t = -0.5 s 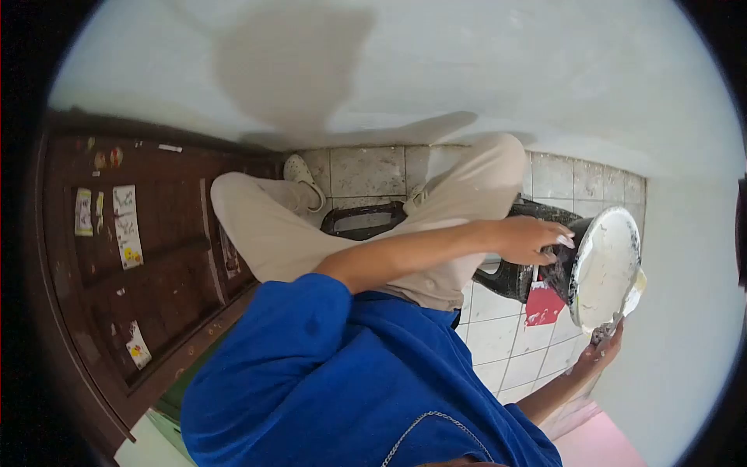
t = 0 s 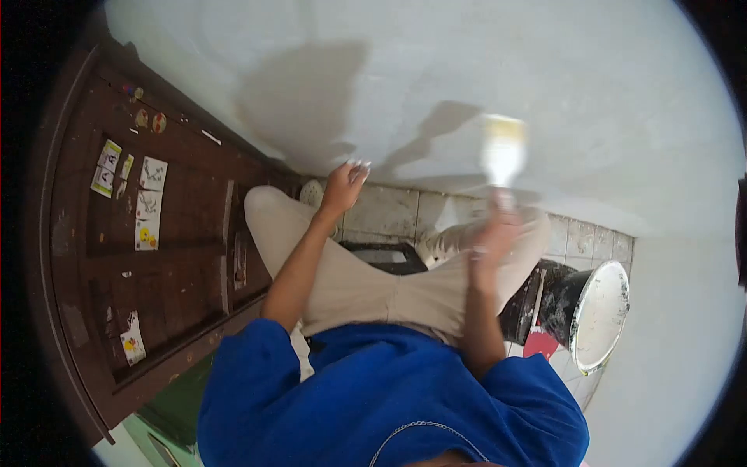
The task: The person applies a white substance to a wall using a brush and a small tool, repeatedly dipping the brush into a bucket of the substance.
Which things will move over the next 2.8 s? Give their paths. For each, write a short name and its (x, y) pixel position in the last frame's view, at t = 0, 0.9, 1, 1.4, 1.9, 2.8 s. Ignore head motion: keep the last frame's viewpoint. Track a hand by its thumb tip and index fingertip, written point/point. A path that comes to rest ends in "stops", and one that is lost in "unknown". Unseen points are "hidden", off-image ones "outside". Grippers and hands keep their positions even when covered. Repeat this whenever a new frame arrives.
white paint brush: (503, 158) (388, 147) (393, 130) (380, 170) (390, 156) (384, 138)
right hand: (496, 194)/(486, 203) (386, 171)/(380, 181) (387, 158)/(381, 164) (380, 184)/(378, 199) (388, 175)/(380, 186) (386, 166)/(382, 183)

